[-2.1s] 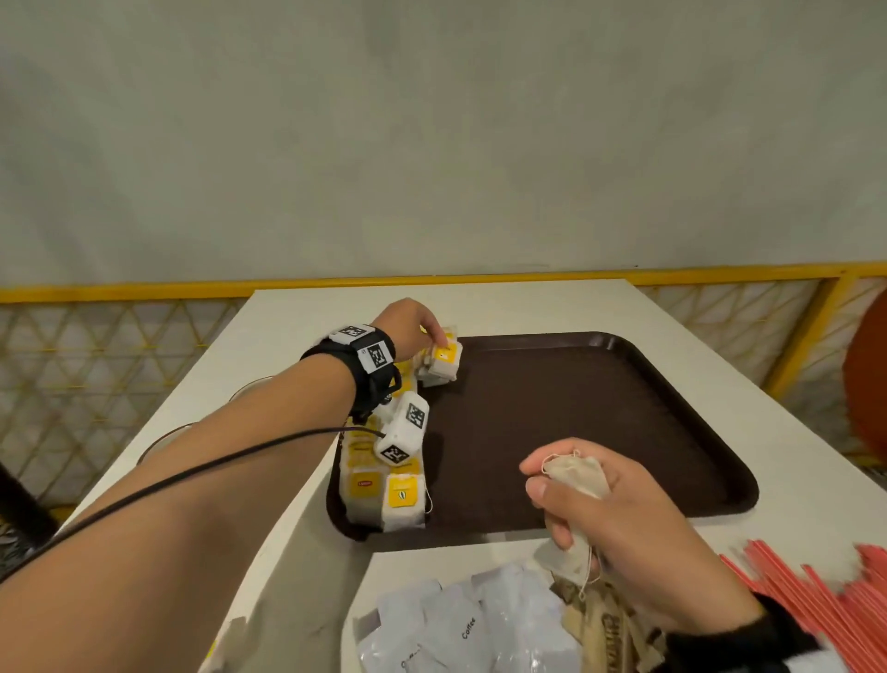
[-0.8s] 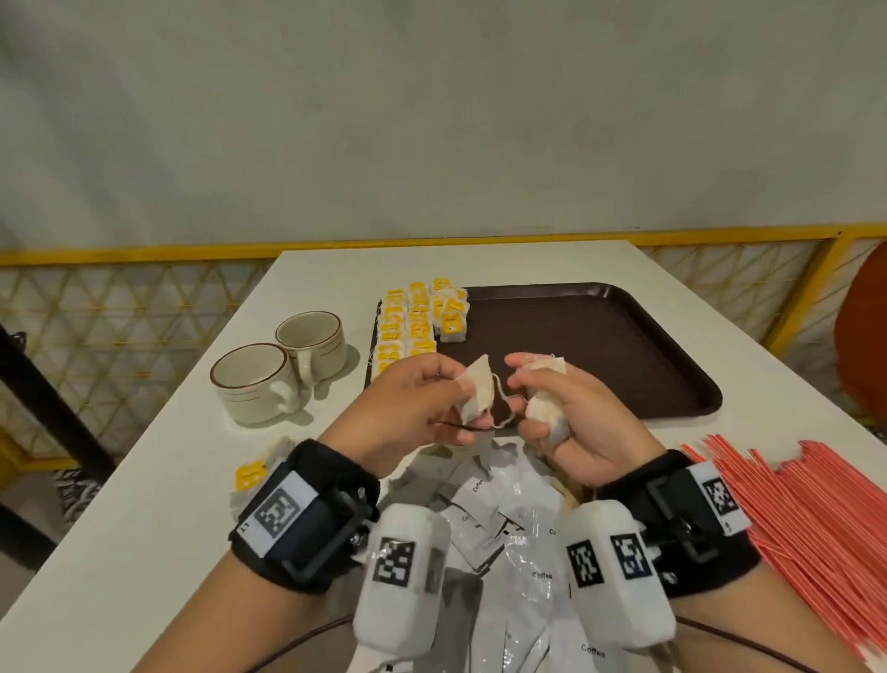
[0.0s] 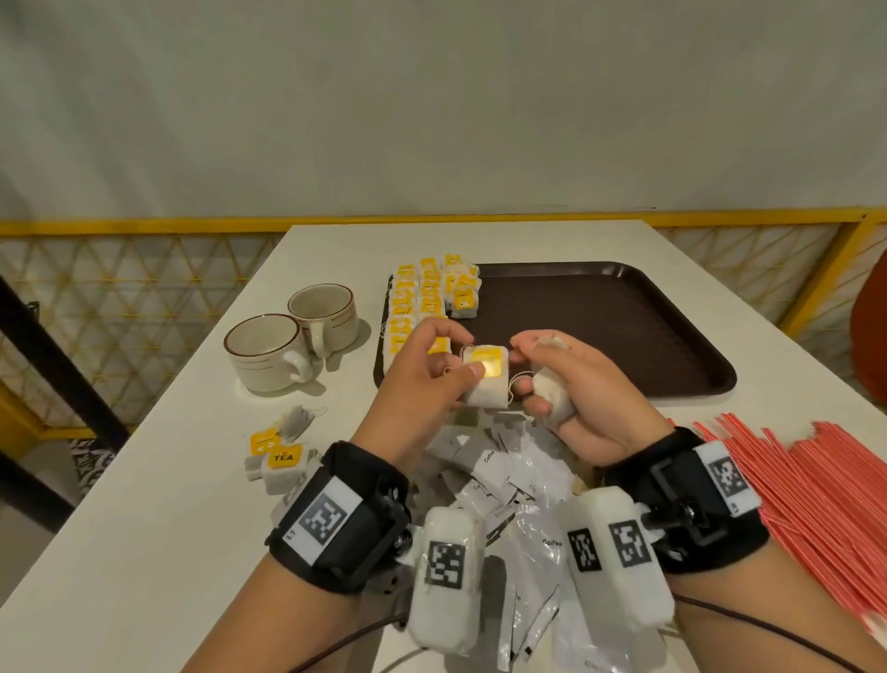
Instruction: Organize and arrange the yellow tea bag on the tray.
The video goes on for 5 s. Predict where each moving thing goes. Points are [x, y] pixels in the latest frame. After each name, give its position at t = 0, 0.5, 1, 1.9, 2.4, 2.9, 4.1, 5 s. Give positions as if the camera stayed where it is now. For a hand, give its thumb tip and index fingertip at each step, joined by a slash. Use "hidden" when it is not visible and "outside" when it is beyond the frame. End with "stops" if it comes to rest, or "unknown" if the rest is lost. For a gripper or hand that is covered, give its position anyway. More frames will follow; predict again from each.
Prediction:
white tea bag with yellow tag: [486, 376] [496, 389] [480, 393] [457, 380] [482, 367] hidden [466, 313] [466, 313]
white tea bag with yellow TEA tag: [552, 386] [535, 367] [533, 365] [479, 399] [497, 395] [488, 327] [467, 340] [467, 340]
left hand: [477, 364]/[478, 350] [540, 402]/[519, 405] [479, 369]/[491, 373] [471, 382]/[482, 363] [474, 367]/[480, 368] [463, 297]/[479, 303] [455, 268]/[454, 269] [451, 268]/[454, 269]
right hand: [517, 345]/[510, 342] [510, 371]/[506, 334] [518, 353]/[506, 335] [481, 392]/[479, 377] [491, 386]/[496, 372] [488, 314]/[491, 304] [491, 276]/[476, 274] [484, 282]/[473, 279]

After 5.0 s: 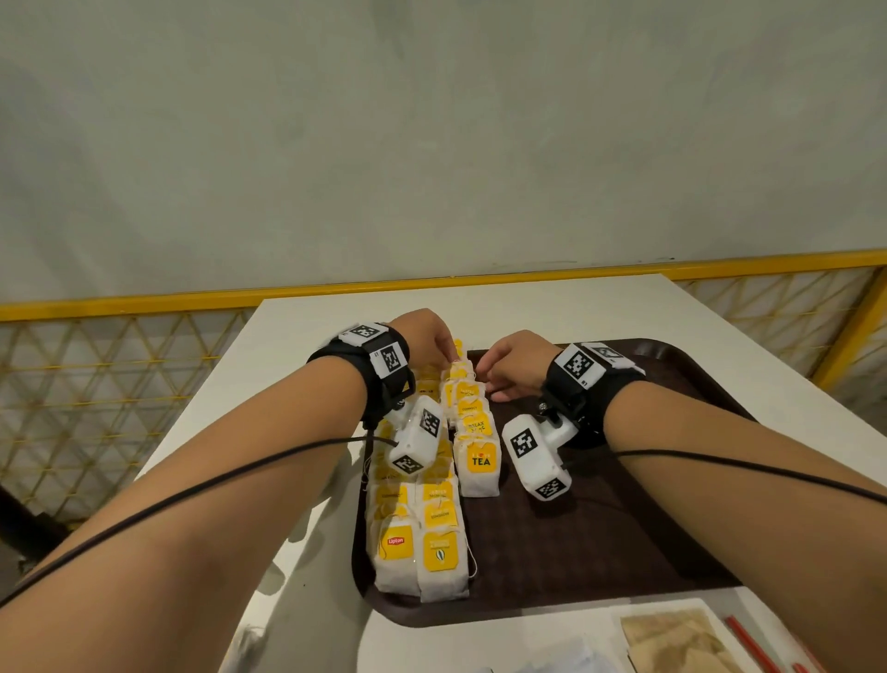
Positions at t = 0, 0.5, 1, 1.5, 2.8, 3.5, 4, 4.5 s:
left hand: [451, 363]/[454, 362] [445, 349]/[442, 347] [444, 364]/[435, 360] [447, 352]/[432, 352] [447, 373]/[431, 371] [446, 371]/[435, 369] [446, 370]/[429, 367] [452, 366]/[434, 375]
right hand: [494, 381]/[481, 380] [473, 395]/[478, 381] [473, 388]/[476, 378] [481, 377]/[472, 367] [472, 389]/[471, 374] [470, 399]/[472, 380] stops

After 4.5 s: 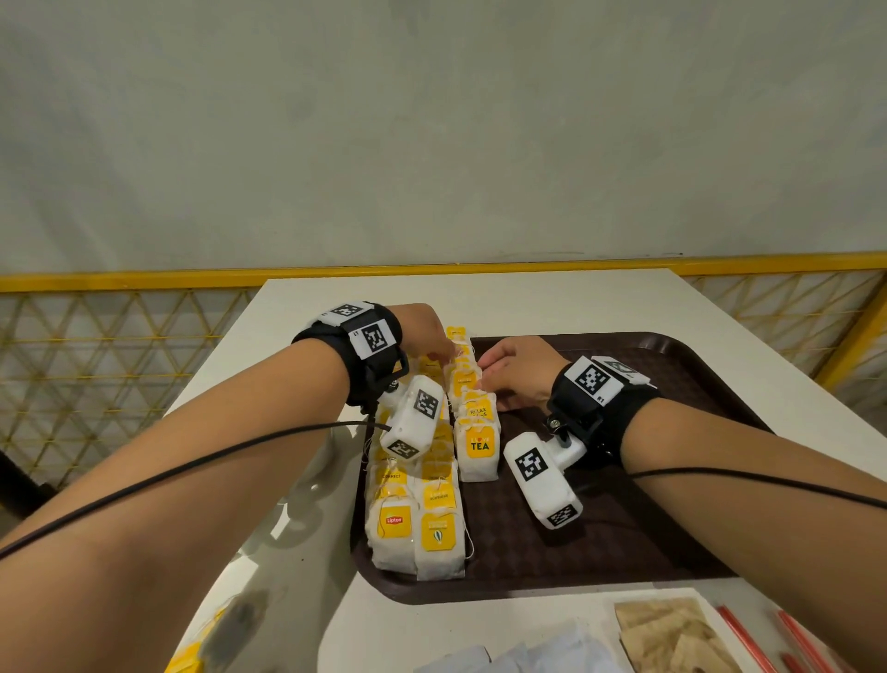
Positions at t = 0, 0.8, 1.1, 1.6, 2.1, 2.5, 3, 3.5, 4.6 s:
left hand: [455, 352]/[437, 360] [456, 362]/[448, 362] [457, 394]/[448, 388] [456, 385]/[450, 380] [456, 396]/[444, 389] [446, 405]/[448, 406] [465, 407]/[456, 403] [456, 391]/[446, 384] [429, 366]/[425, 338]
right hand: [477, 391]/[476, 372] [471, 398]/[472, 381] [467, 396]/[477, 382] [481, 418]/[479, 403] [503, 421]/[490, 407] [478, 450]/[479, 423] [483, 467]/[495, 426] [487, 455]/[499, 440] [484, 414]/[473, 381]

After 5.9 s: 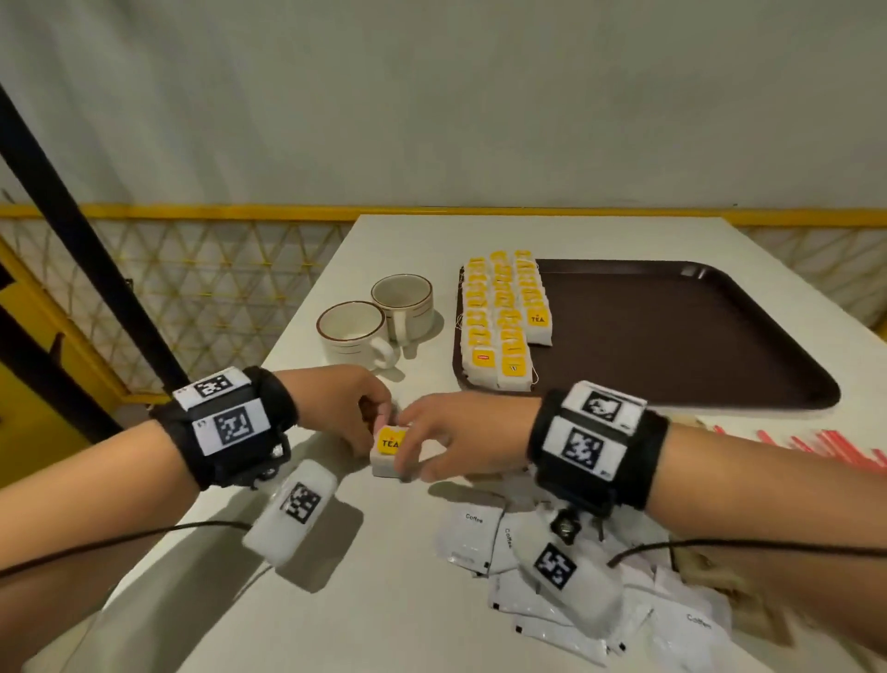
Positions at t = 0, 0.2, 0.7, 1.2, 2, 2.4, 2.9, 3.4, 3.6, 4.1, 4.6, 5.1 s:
white tea bag with yellow TEA tag: [389, 450] [395, 445] [520, 403] [545, 382] [585, 352] [619, 332] [580, 385] [583, 369] [593, 357] [574, 341] [549, 332] [552, 332]
white tea bag with yellow tag: [369, 436] [372, 437] [403, 388] [397, 417] [534, 360] [529, 364] [549, 394] [553, 383] [540, 367] [543, 337] [547, 359] [547, 359]
white tea bag with yellow tag: [377, 413] [377, 413] [377, 413] [396, 434] [547, 328] [590, 328] hidden hidden hidden [552, 317] stops
left hand: [370, 453]/[375, 435] [369, 450]/[370, 431] [409, 388]/[425, 362] [402, 415]/[411, 403] [529, 344]/[536, 320] [519, 369]/[523, 321] [550, 362]/[538, 320] [559, 374]/[556, 348] [534, 363]/[530, 344] [546, 318]/[549, 311] [533, 321]/[541, 313] [539, 309]/[547, 306]
right hand: [418, 475]/[391, 468] [408, 464]/[389, 458] [518, 411]/[511, 389] [539, 373]/[544, 379] [594, 340]/[575, 328] [618, 319]/[611, 311] [570, 377]/[572, 364] [577, 352]/[585, 348] [598, 348]/[598, 340] [579, 330]/[576, 326] [562, 327]/[570, 315] [564, 334]/[563, 322]

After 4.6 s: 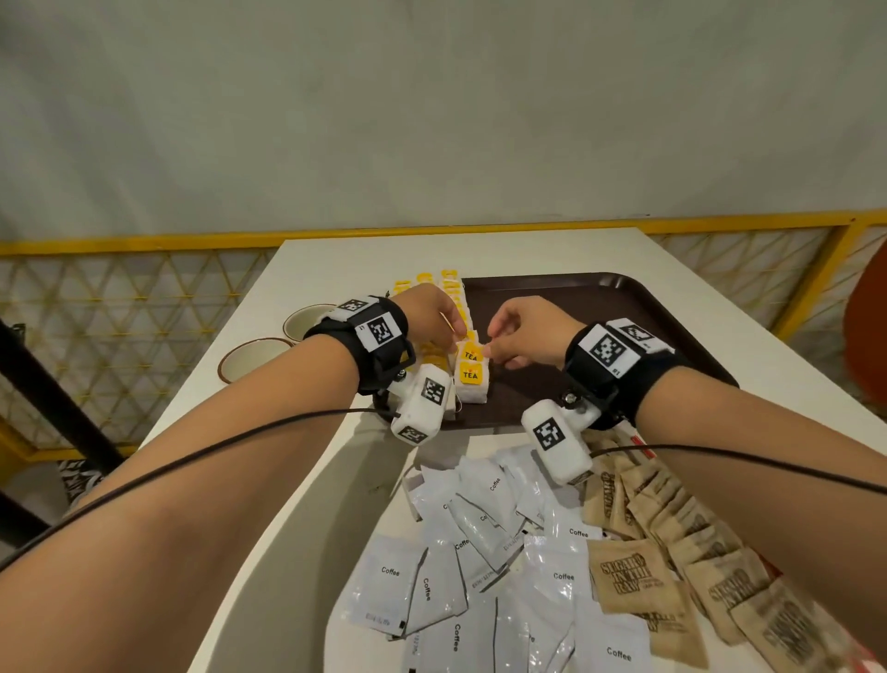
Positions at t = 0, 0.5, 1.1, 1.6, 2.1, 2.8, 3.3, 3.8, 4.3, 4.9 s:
left hand: [455, 345]/[462, 336] [461, 332]/[468, 328] [462, 358]/[454, 348] [457, 359]/[448, 361] [453, 342]/[449, 342] [462, 348]/[451, 347] [451, 345]/[439, 346] [451, 340]/[440, 339] [456, 333]/[442, 334] [448, 339]/[443, 346]
right hand: [482, 350]/[489, 336] [486, 356]/[484, 343] [478, 353]/[479, 350] [479, 358]/[478, 355] [494, 341]/[495, 340] [477, 380]/[485, 369] [485, 355]/[472, 347] [485, 356]/[469, 343] [478, 355]/[489, 352] [472, 378]/[484, 360]

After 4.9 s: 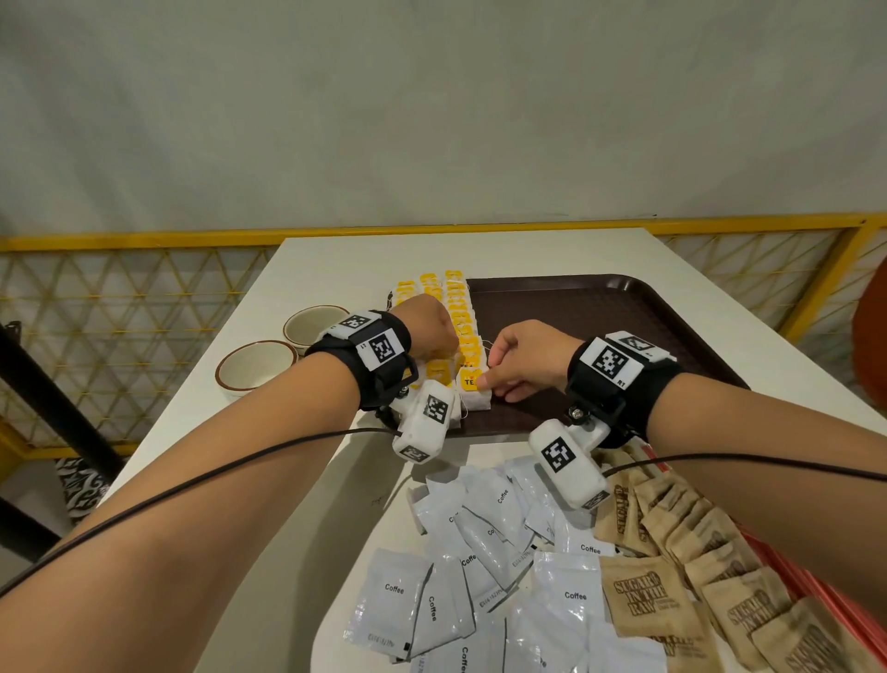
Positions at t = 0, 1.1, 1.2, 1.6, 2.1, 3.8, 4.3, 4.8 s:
left hand: [453, 343]/[448, 349] [471, 344]/[456, 346] [468, 346]/[454, 350] [468, 345]/[450, 343] [462, 341]/[452, 339] [419, 289]/[407, 309] [410, 270]/[407, 306] [409, 277]/[412, 305]
right hand: [478, 384]/[491, 365] [490, 380]/[494, 363] [492, 380]/[495, 361] [488, 378]/[493, 364] [490, 379]/[497, 370] [481, 357]/[479, 357] [471, 330]/[471, 338] [472, 333]/[474, 327]

